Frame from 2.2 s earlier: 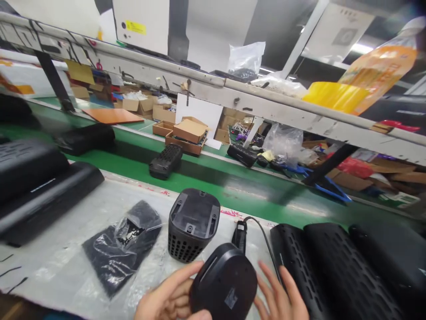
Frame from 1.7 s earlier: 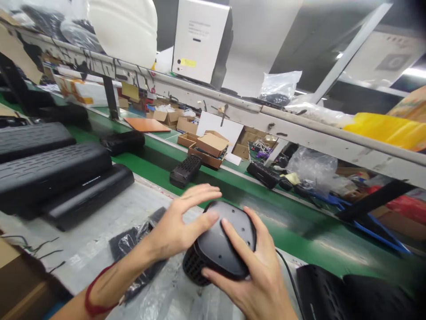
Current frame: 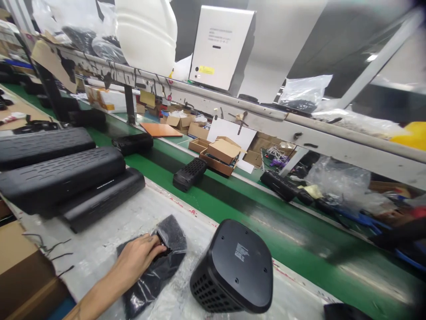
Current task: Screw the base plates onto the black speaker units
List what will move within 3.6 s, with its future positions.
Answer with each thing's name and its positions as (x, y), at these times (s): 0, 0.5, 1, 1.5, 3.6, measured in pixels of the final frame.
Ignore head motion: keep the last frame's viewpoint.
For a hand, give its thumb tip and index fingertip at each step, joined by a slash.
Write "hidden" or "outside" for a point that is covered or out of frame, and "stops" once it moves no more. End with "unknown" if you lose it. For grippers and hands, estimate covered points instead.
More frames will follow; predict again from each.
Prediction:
black electric screwdriver: hidden hidden (371, 215) (391, 203) outside
left hand: (163, 243)/(158, 253) (172, 232)/(178, 236) (239, 227)/(249, 233) (234, 227)/(239, 241) (226, 277)/(235, 263)

